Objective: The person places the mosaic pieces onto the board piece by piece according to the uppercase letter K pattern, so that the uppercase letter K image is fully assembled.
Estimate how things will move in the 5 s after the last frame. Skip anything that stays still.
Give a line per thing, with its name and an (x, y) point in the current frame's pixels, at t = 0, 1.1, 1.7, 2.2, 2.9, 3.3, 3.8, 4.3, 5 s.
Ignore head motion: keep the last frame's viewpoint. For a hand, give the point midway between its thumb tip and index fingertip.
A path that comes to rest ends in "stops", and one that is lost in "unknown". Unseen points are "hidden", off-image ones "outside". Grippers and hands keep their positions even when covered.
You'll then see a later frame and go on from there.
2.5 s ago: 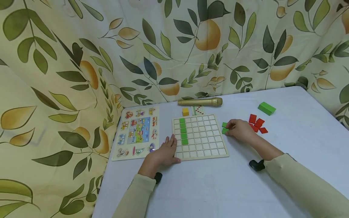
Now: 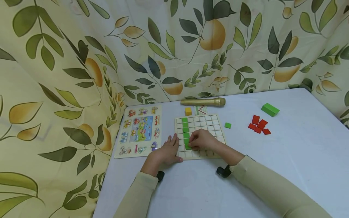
green square mosaic tile: (228, 125) (228, 125) (228, 126) (228, 126) (227, 127) (228, 125) (218, 126) (207, 133) (191, 151)
right hand: (195, 144) (196, 141) (227, 121) (235, 123) (235, 127) (233, 125) (224, 125) (214, 132) (198, 148)

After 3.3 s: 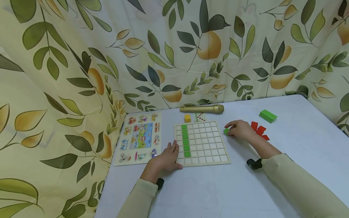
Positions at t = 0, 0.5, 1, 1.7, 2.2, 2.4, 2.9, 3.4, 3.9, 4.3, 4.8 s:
green square mosaic tile: (226, 131) (216, 132) (205, 139) (190, 157) (188, 161) stops
right hand: (232, 130) (222, 130) (212, 137) (197, 154) (195, 159) (195, 159) (195, 159) (201, 152) (222, 140) (245, 135) (267, 133)

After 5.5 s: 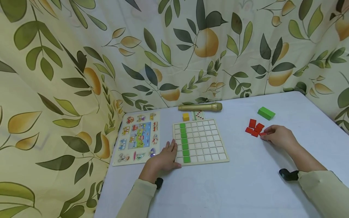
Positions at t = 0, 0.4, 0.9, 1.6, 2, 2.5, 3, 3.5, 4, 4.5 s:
red square mosaic tile: (263, 134) (261, 137) (248, 131) (225, 130) (215, 130) (203, 133) (194, 138) (190, 140) stops
right hand: (270, 135) (268, 134) (254, 130) (232, 128) (222, 128) (210, 132) (201, 135) (197, 138) stops

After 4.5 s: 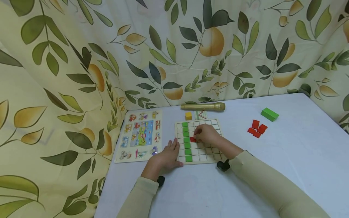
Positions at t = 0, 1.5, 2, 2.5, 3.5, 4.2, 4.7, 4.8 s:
red square mosaic tile: (257, 134) hidden hidden (256, 134) (234, 126) (212, 127) (201, 131) (200, 132)
right hand: (200, 136) (245, 129) (258, 132) (262, 134) (241, 125) (219, 126) (208, 130) (207, 131)

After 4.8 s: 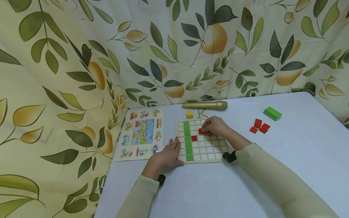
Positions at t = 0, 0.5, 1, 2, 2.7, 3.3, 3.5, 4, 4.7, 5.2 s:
red square mosaic tile: (254, 130) (254, 130) (254, 130) (254, 130) (254, 129) (254, 129) (254, 129) (254, 130) (243, 128) (228, 124)
right hand: (209, 130) (207, 131) (207, 131) (222, 128) (246, 129) (258, 129) (259, 130) (260, 130) (248, 126) (235, 123)

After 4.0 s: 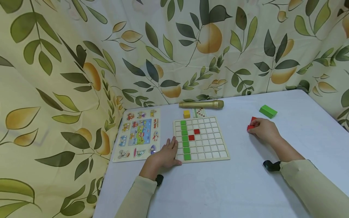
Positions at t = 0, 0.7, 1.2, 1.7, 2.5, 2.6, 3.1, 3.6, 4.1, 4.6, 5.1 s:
red square mosaic tile: (250, 128) (239, 127) (225, 123) (213, 122) (202, 125) stops
right hand: (256, 128) (244, 125) (231, 121) (220, 121) (209, 124) (209, 124) (209, 125) (209, 124) (221, 121) (242, 123) (257, 126)

